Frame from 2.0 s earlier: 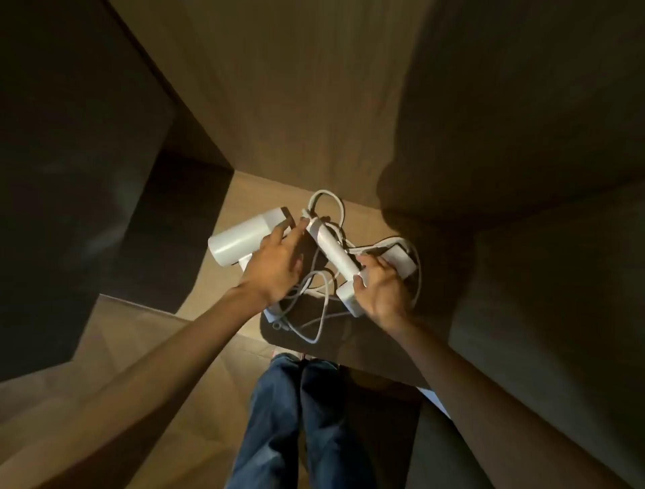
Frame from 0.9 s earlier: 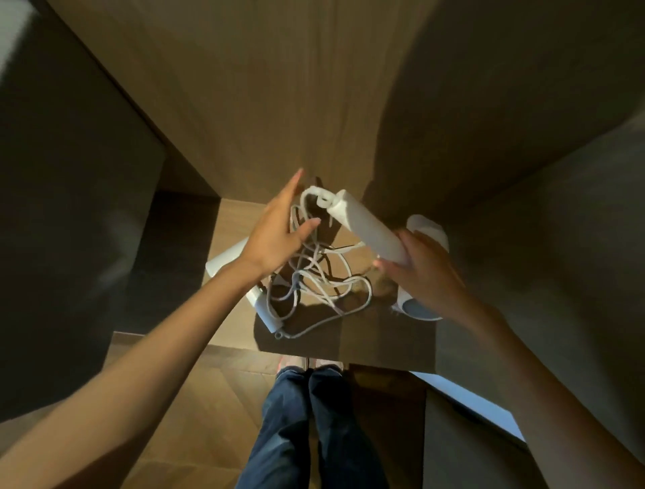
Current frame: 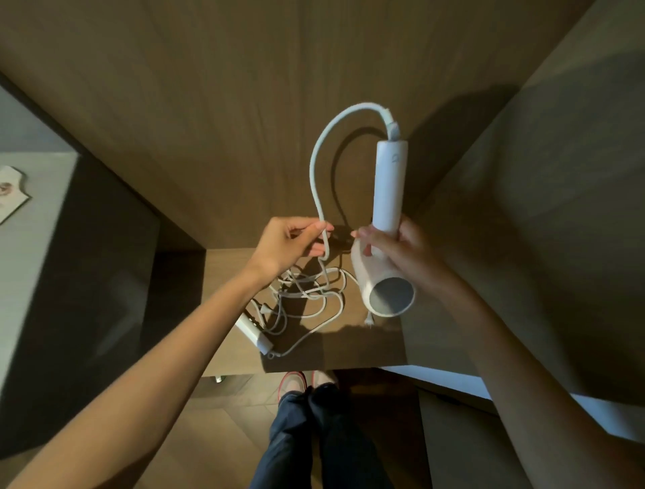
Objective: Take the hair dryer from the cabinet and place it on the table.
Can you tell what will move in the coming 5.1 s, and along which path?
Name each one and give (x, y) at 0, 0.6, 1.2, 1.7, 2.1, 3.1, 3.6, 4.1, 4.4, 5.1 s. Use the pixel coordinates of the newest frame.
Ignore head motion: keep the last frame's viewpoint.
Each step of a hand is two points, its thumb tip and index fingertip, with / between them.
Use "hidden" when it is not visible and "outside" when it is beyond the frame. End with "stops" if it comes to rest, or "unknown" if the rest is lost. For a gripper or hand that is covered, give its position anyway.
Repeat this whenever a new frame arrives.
white hair dryer with straight handle and cord: (385, 240) (364, 229) (416, 190) (432, 203) (391, 208) (418, 179) (398, 205) (421, 262) outside outside
left hand: (323, 226)/(333, 223) (300, 191)/(307, 182) (342, 254)/(346, 266) (298, 222)/(304, 239) (328, 187)/(334, 214) (254, 236)/(246, 264) (261, 187)/(282, 190) (198, 188)/(239, 211) (117, 426)/(180, 429) unknown
right hand: (361, 229)/(365, 222) (332, 222)/(347, 221) (392, 185)/(411, 181) (399, 192)/(415, 185) (346, 199)/(380, 175) (382, 149)/(406, 160) (353, 173)/(381, 169) (357, 205)/(390, 171) (305, 366)/(335, 315) outside

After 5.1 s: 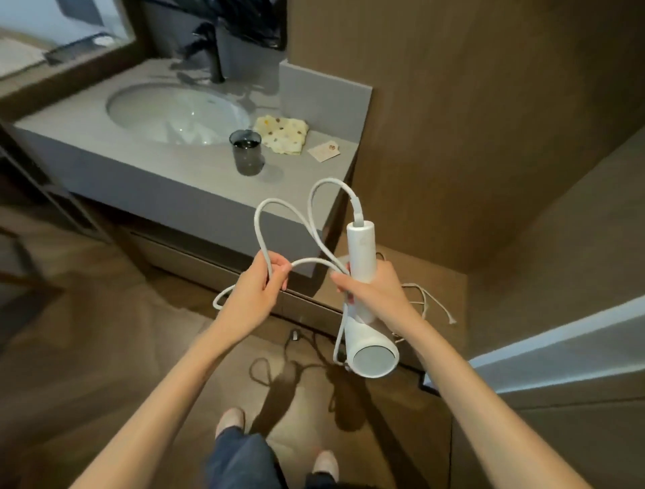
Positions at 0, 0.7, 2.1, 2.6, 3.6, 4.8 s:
white hair dryer with straight handle and cord: (365, 309) outside outside outside (1, 28) outside
left hand: (287, 263)/(289, 269) outside outside outside outside outside
right hand: (331, 274)/(339, 277) outside outside outside outside/(8, 40) outside

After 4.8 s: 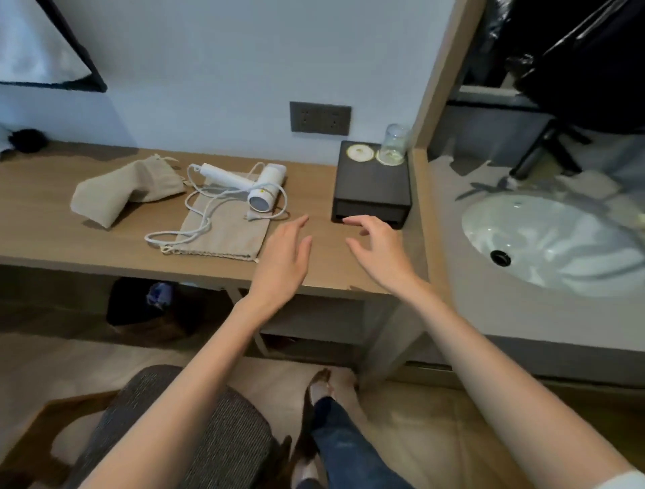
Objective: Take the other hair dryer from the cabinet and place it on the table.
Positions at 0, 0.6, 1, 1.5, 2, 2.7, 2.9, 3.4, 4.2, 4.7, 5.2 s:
left hand: (311, 235)/(308, 211) outside outside outside outside outside outside outside outside outside outside
right hand: (348, 239)/(343, 221) outside outside outside outside outside outside outside outside outside outside

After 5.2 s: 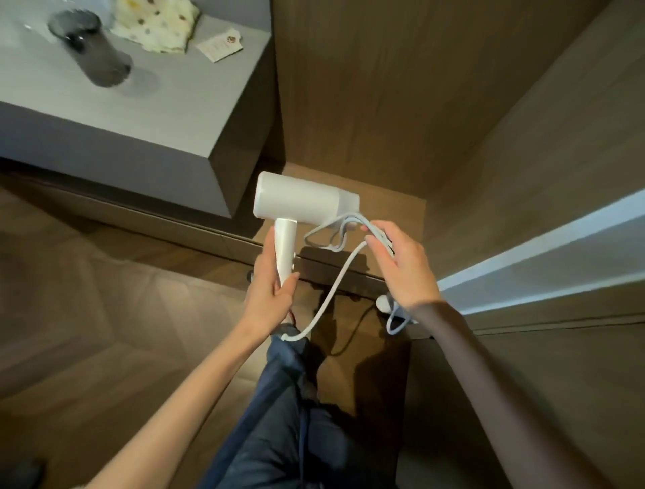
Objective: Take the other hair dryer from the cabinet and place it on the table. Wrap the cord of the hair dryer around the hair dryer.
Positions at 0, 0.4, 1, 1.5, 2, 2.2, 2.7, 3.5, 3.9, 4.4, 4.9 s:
white hair dryer with folding handle and cord: (298, 206) (100, 254) outside outside outside outside outside outside outside outside outside
left hand: (297, 274)/(275, 225) (127, 337)/(83, 279) outside outside outside outside outside outside outside outside outside
right hand: (366, 236)/(362, 224) (190, 269)/(186, 253) outside outside outside outside outside outside outside outside outside

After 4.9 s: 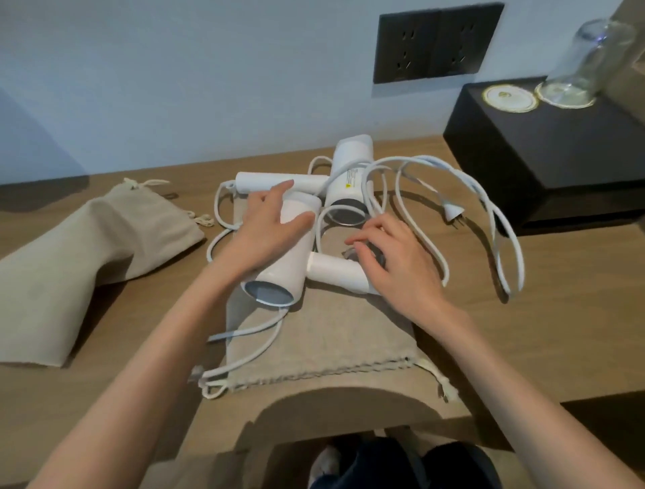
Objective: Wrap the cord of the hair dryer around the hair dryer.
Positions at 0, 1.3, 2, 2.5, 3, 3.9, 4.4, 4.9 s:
white hair dryer with folding handle and cord: (288, 252) (268, 242) (236, 204) (283, 226) (301, 247) (328, 265) (280, 253) (279, 139)
left hand: (312, 212)/(293, 177) (284, 222)/(280, 192) (243, 205)/(165, 119) (293, 234)/(229, 129) (315, 259)/(254, 146) (308, 234)/(319, 193) (265, 191)/(294, 174) (208, 202)/(217, 132)
right hand: (358, 243)/(349, 238) (365, 262)/(366, 244) (384, 159)/(483, 141) (388, 162)/(481, 83) (362, 156)/(424, 77) (320, 156)/(313, 112) (347, 174)/(311, 146) (420, 140)/(424, 100)

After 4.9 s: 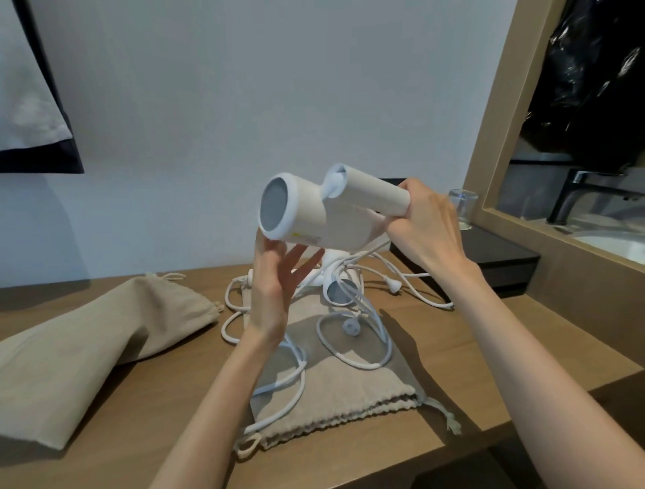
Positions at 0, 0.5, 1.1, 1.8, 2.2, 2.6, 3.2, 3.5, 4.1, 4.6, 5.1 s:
white hair dryer with folding handle and cord: (324, 215) (296, 238) (272, 243) (289, 263) (310, 271) (322, 290) (423, 369) (399, 389) (336, 334) (335, 342) (342, 340)
left hand: (291, 241)/(288, 211) (315, 246)/(221, 211) (267, 236)/(203, 215) (288, 260)/(251, 198) (313, 269)/(275, 202) (325, 286)/(278, 216) (414, 330)/(345, 238) (380, 339)/(326, 255) (319, 292)/(270, 249) (321, 303)/(301, 279) (433, 407)/(426, 406)
right hand: (397, 220)/(395, 201) (353, 250)/(359, 228) (347, 254)/(367, 276) (347, 279)/(386, 279) (387, 344)/(416, 319) (448, 298)/(453, 304) outside outside (501, 394)/(504, 423) (448, 390)/(453, 418) (465, 401)/(468, 427)

